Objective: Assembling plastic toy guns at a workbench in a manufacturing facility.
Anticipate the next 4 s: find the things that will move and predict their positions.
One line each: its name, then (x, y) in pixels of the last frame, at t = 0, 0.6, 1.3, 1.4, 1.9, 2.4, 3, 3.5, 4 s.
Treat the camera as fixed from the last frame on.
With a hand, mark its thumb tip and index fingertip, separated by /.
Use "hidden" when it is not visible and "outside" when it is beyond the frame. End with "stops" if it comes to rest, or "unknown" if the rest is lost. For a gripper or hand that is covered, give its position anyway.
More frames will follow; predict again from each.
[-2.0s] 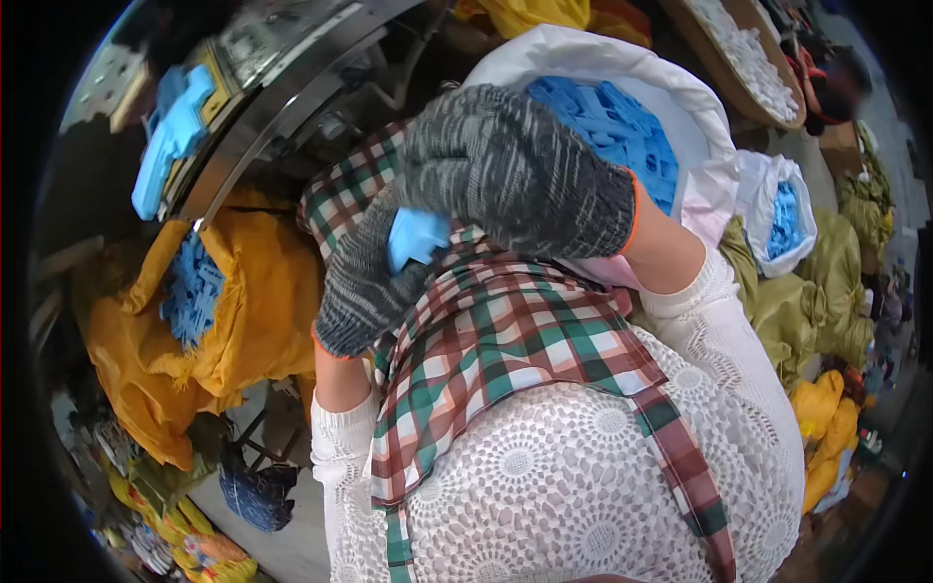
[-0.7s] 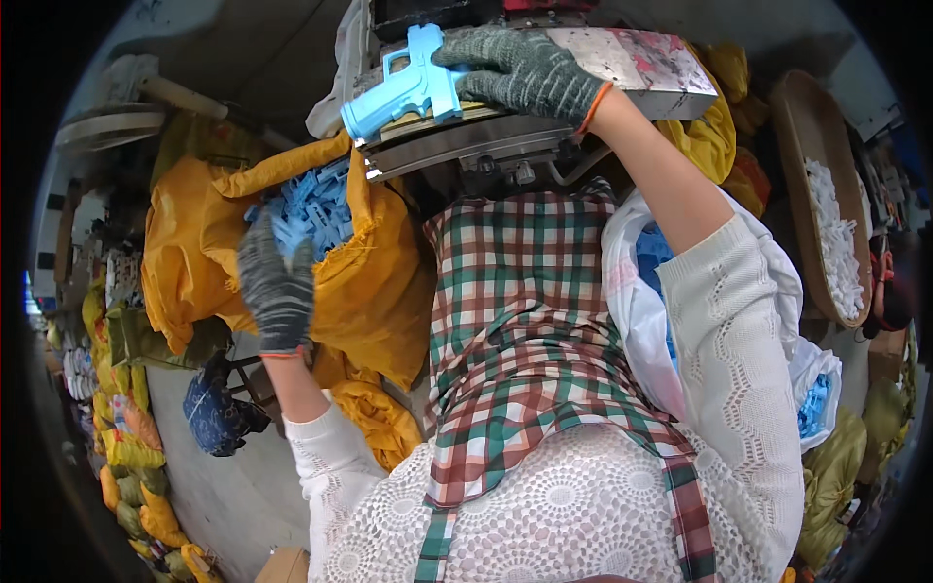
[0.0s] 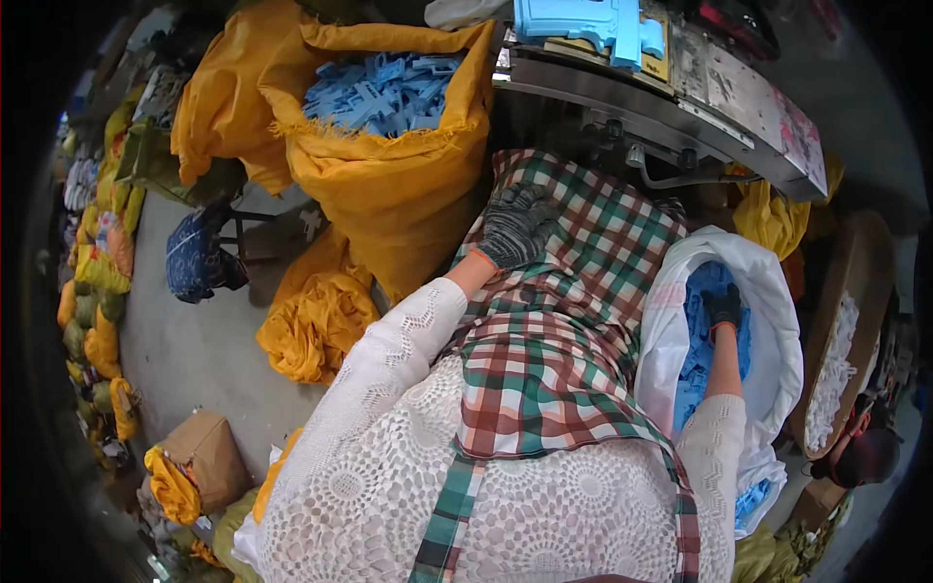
light blue toy gun: (598, 20) (598, 20) (598, 20) (592, 13) (388, 88) hidden hidden hidden hidden
light blue toy gun: hidden (721, 317) (775, 216) (759, 182) (604, 23) (598, 18) stops
light blue toy gun: hidden hidden hidden hidden hidden hidden (732, 319) (637, 237) (717, 191)
left hand: (550, 226)/(551, 212) (667, 316)/(705, 250) (590, 32)/outside (538, 27)/outside (385, 105)/(363, 50) (543, 313)/(561, 286) (561, 314)/(570, 276) (578, 204)/(612, 208) (567, 71)/(570, 34)
right hand: (705, 295)/(729, 285) (754, 335)/(762, 321) (763, 283)/(808, 246) (749, 256)/(802, 205) (650, 58)/(641, 21) (732, 288)/(732, 275) (747, 317)/(753, 299) (637, 306)/(625, 277) (709, 264)/(747, 220)

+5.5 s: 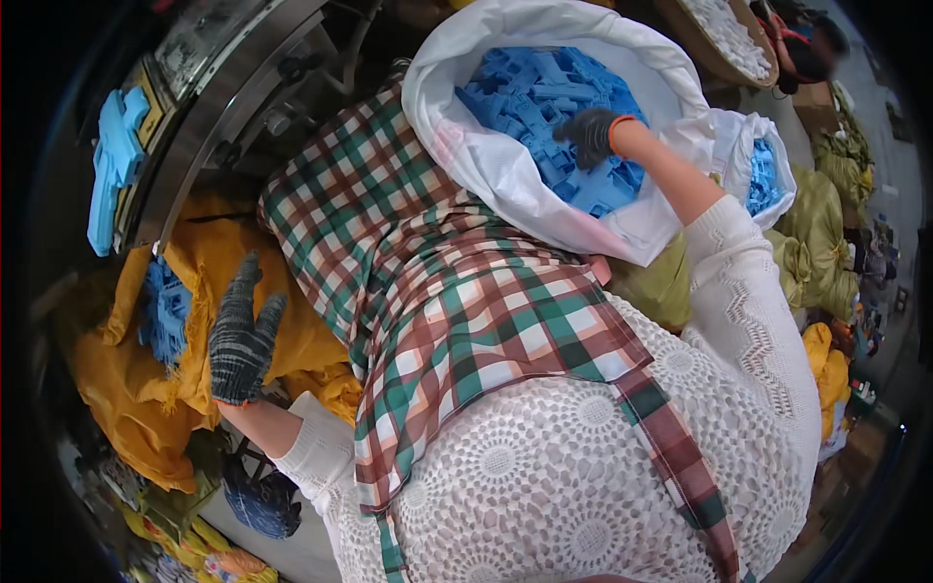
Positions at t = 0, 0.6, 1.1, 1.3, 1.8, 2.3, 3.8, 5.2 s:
light blue toy gun: (115, 157) (115, 157) (115, 157) (115, 157) (94, 266) hidden hidden hidden
light blue toy gun: hidden (551, 77) (326, 214) (306, 81) (155, 125) (111, 165) (111, 165) hidden
light blue toy gun: hidden hidden hidden hidden hidden hidden (293, 99) (119, 171)
left hand: (272, 304)/(248, 258) (315, 275)/(293, 225) (276, 205)/(293, 187) (105, 232)/(82, 220) (132, 273)/(87, 291) (212, 307)/(169, 279) (100, 228)/(71, 222) (336, 289)/(314, 245)
right hand: (579, 159)/(558, 139) (580, 76)/(570, 44) (410, 203)/(366, 188) (413, 108)/(381, 38) (235, 86)/(199, 43) (290, 78)/(257, 65) (398, 102)/(355, 37) (503, 134)/(495, 124)

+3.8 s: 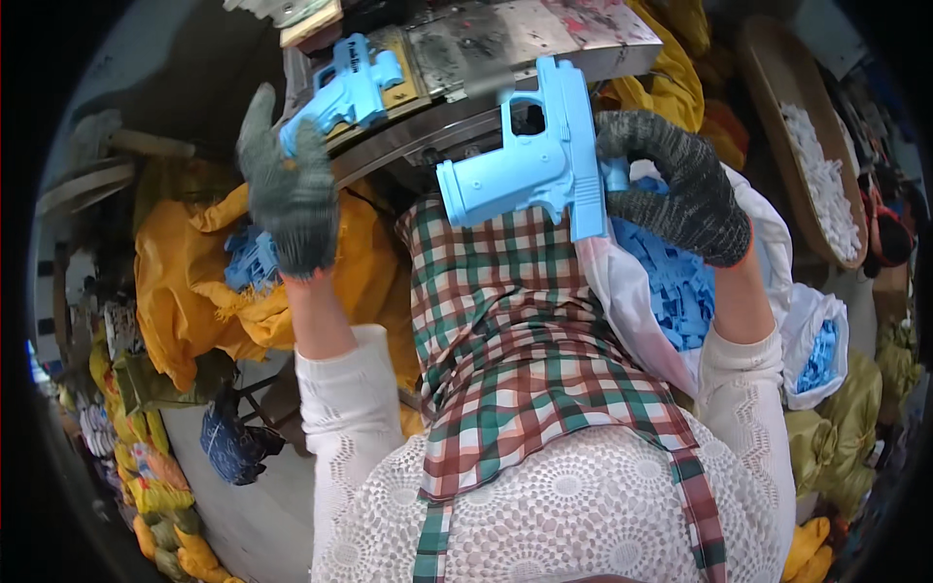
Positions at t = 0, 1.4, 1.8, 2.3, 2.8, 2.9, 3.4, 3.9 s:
light blue toy gun: (542, 160) (342, 100) (342, 100) (342, 100) (342, 100) (350, 89) (237, 235) hidden
light blue toy gun: hidden hidden (641, 195) (519, 208) (527, 139) (496, 123) (368, 87) (309, 125)
left hand: (314, 129)/(283, 100) (460, 311)/(457, 268) (518, 284)/(516, 233) (406, 204)/(411, 188) (340, 134)/(307, 81) (341, 129)/(310, 76) (244, 251)/(191, 237) (410, 301)/(396, 256)
right hand: (604, 204)/(601, 145) (624, 252)/(621, 240) (657, 234)/(652, 184) (585, 244)/(576, 199) (587, 185)/(588, 119) (569, 165)/(569, 100) (417, 89)/(392, 54) (660, 215)/(648, 202)

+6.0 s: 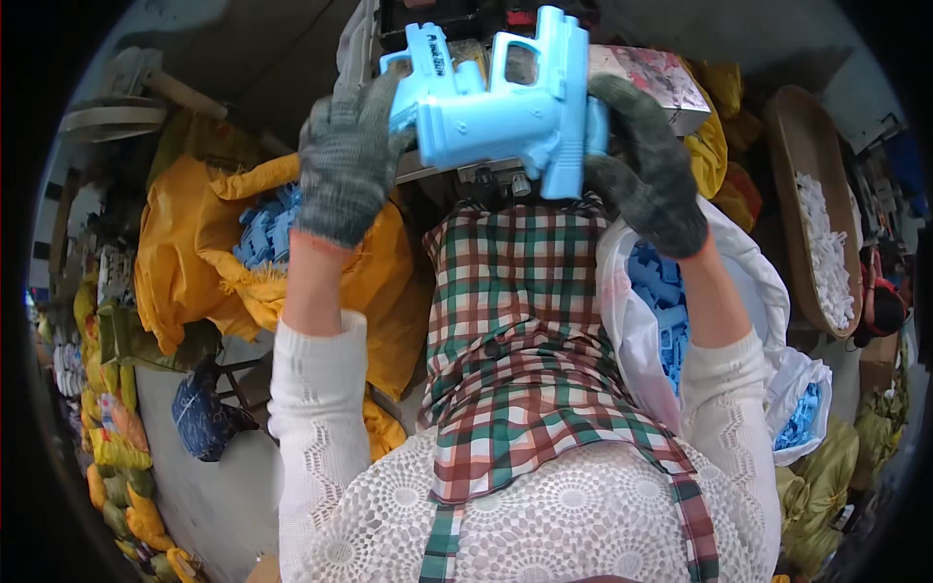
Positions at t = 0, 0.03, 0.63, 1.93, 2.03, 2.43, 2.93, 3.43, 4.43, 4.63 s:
light blue toy gun: (525, 117) (516, 107) (426, 95) (426, 95) (426, 95) (440, 84) hidden hidden hidden hidden
light blue toy gun: hidden hidden hidden (564, 267) (569, 223) (590, 166) (428, 89) stops
light blue toy gun: hidden hidden hidden hidden hidden hidden hidden hidden (591, 229) (598, 165)
left hand: (390, 124)/(376, 70) (385, 136)/(369, 83) (332, 239)/(320, 204) (527, 238)/(541, 234) (473, 183)/(484, 169) (396, 120)/(392, 73) (290, 237)/(237, 202) (424, 262)/(425, 217) (548, 255)/(546, 199) (487, 173)/(461, 108)
right hand: (584, 167)/(598, 96) (572, 155)/(583, 85) (631, 183)/(613, 152) (618, 304)/(608, 270) (628, 279)/(624, 238) (630, 222)/(640, 156) (479, 94)/(454, 58) (681, 292)/(680, 259) (640, 282)/(637, 231) (648, 232)/(653, 183)

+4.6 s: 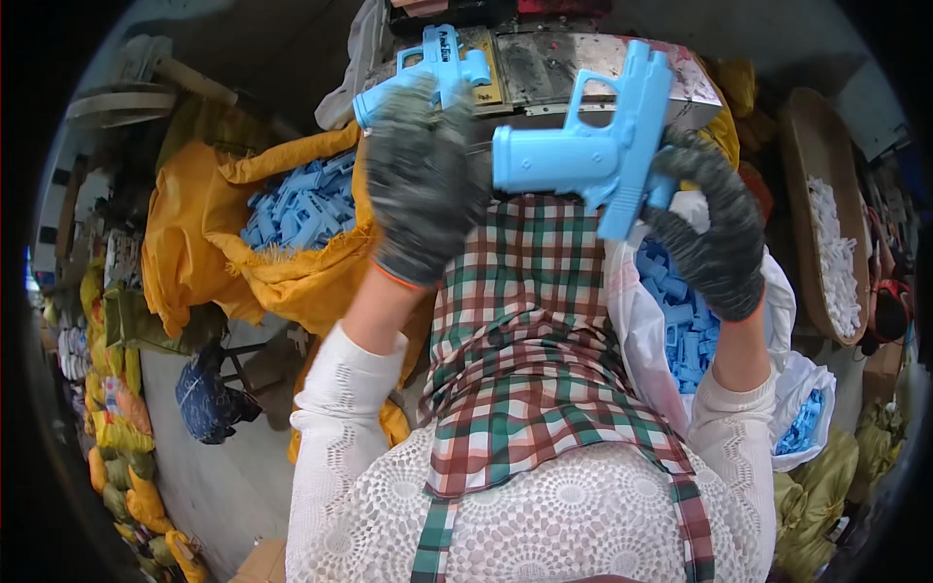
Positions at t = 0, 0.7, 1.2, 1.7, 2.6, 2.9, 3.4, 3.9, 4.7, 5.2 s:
light blue toy gun: (434, 73) (294, 202) hidden hidden hidden hidden hidden hidden hidden hidden
light blue toy gun: (601, 149) (429, 78) (438, 75) (438, 75) (438, 75) (441, 69) hidden hidden hidden hidden
light blue toy gun: hidden hidden hidden hidden (597, 179) (557, 137) (436, 81) stops
light blue toy gun: hidden hidden hidden hidden hidden hidden hidden hidden (643, 237) (594, 185)
left hand: (491, 157)/(464, 91) (289, 221)/(240, 195) (395, 274)/(407, 226) (408, 286)/(417, 236) (423, 113)/(395, 76) (409, 117)/(399, 72) (309, 215)/(262, 178) (421, 280)/(429, 230) (560, 218)/(560, 204) (370, 105)/(336, 80)
right hand: (652, 219)/(657, 169) (481, 90)/(462, 56) (622, 267)/(618, 254) (706, 282)/(703, 275) (637, 236)/(649, 182) (601, 188)/(610, 128) (502, 86)/(490, 52) (692, 280)/(703, 267) (675, 222)/(683, 178) (637, 241)/(647, 170)

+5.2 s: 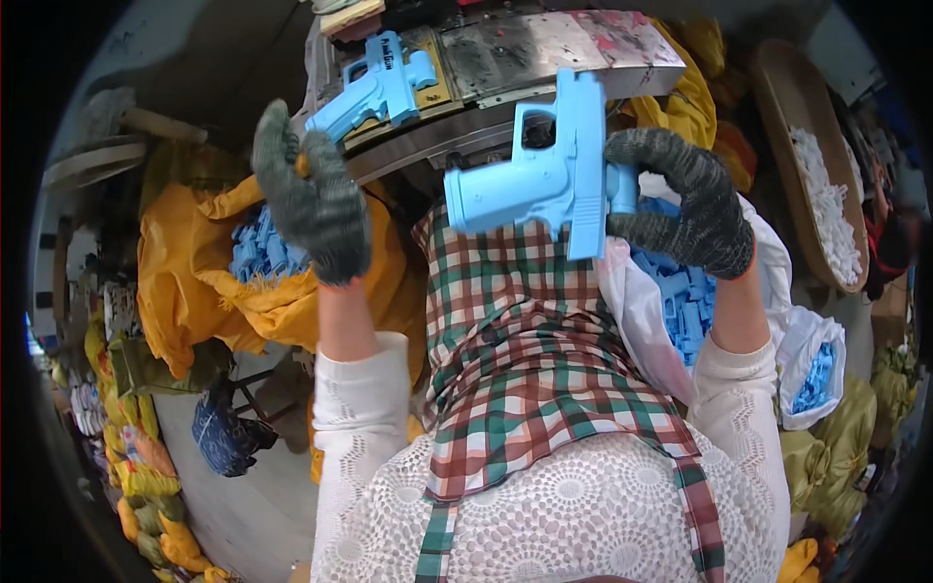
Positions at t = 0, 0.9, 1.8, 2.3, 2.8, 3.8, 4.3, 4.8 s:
light blue toy gun: (551, 175) (387, 89) (387, 89) (387, 89) (388, 77) hidden hidden hidden
light blue toy gun: hidden hidden (671, 249) (533, 213) (544, 144) (378, 93) stops
left hand: (311, 132)/(276, 113) (335, 258)/(309, 214) (515, 286)/(518, 222) (480, 226)/(482, 215) (360, 115)/(346, 67) (438, 292)/(430, 252) (474, 306)/(471, 262) (491, 301)/(490, 253)
right hand: (614, 223)/(613, 147) (518, 99)/(491, 56) (706, 247)/(686, 219) (596, 248)/(572, 208) (602, 184)/(603, 105) (700, 263)/(708, 240) (673, 281)/(665, 263) (686, 255)/(686, 224)

